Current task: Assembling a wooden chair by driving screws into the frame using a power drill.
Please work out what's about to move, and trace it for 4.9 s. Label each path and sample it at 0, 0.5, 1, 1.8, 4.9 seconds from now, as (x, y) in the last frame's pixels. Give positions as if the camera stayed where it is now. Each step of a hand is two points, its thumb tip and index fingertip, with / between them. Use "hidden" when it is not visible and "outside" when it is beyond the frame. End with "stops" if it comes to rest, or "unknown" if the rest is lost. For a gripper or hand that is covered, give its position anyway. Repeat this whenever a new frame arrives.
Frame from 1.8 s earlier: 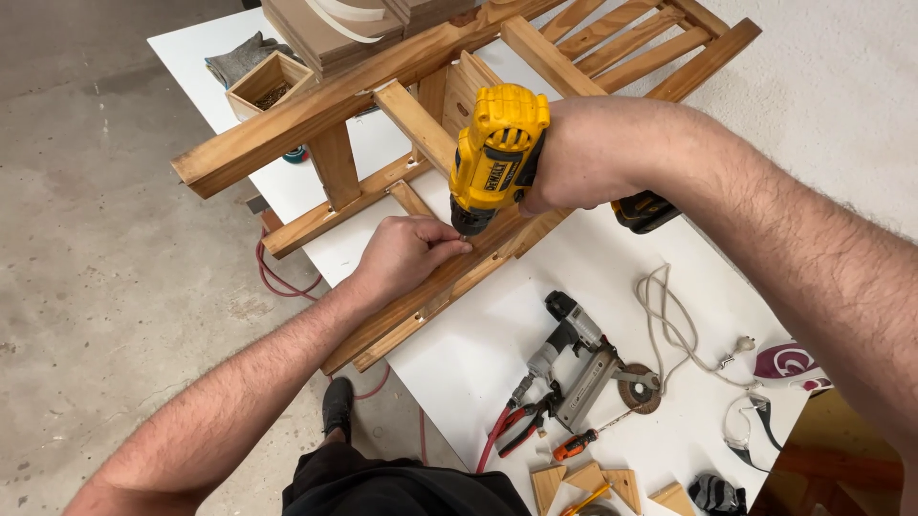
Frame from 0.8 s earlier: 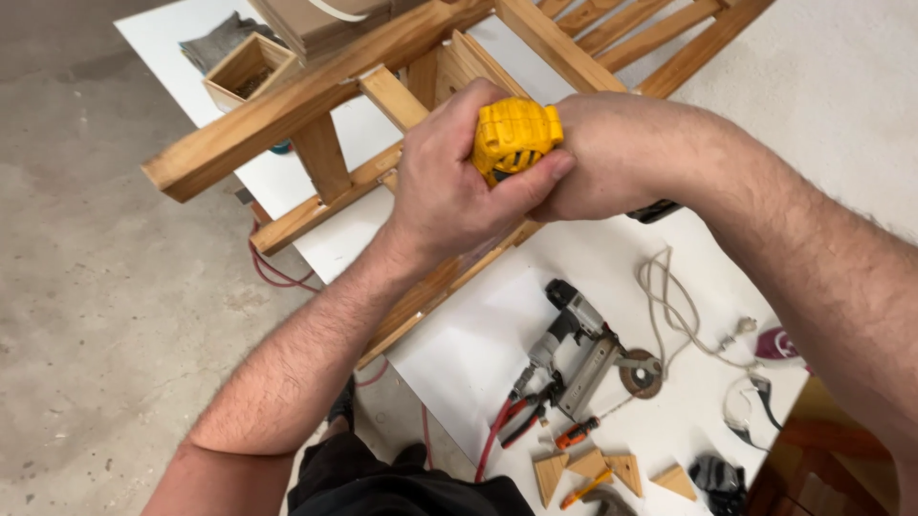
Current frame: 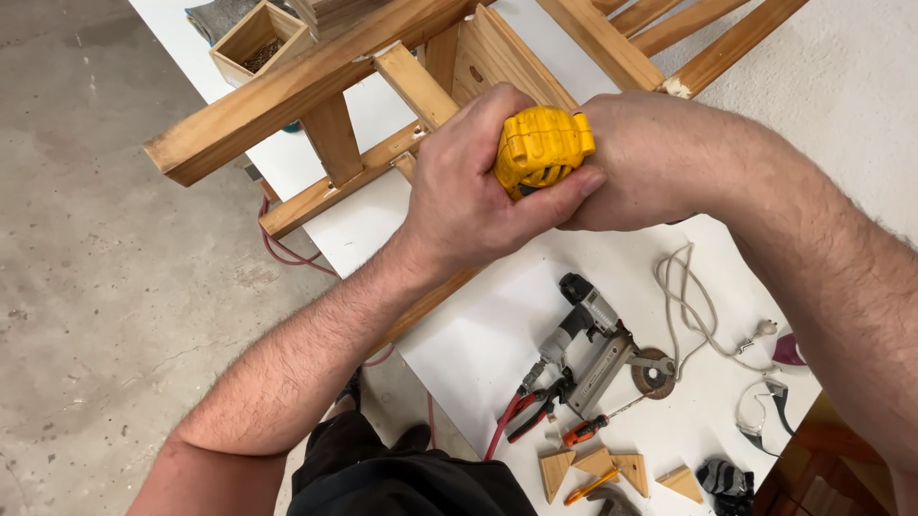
yellow and black cordless drill: (542, 158) (541, 160) (544, 164) (529, 200) hidden
left hand: (596, 175)/(530, 145) (596, 177)/(529, 142) (596, 181)/(531, 147) (578, 240)/(535, 175) unknown
right hand: (565, 210)/(578, 200) (563, 215)/(576, 194) (565, 216)/(578, 203) (556, 247)/(562, 225) unknown

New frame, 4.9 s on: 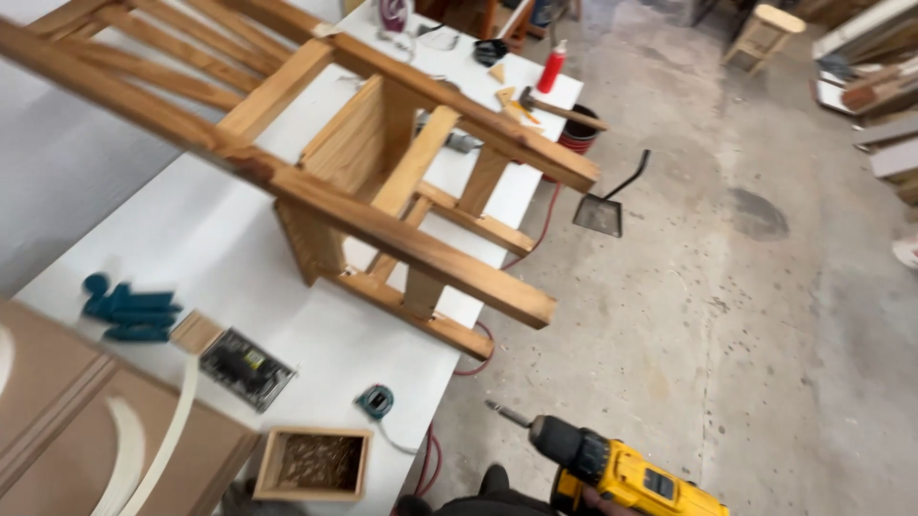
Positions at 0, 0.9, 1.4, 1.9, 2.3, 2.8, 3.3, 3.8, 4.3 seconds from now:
yellow and black cordless drill: hidden hidden hidden (594, 513) (563, 314) (513, 184) (516, 187) (529, 188) (523, 191)
small metal screw: hidden hidden (456, 458) (449, 475) (458, 367) (467, 252) stops

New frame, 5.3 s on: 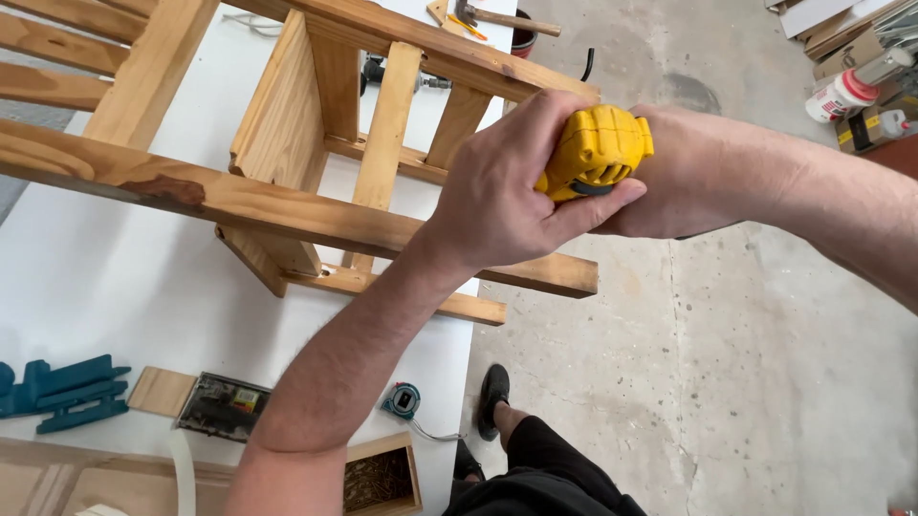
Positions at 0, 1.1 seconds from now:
left hand: (640, 195)/(590, 125) (614, 198)/(565, 138)

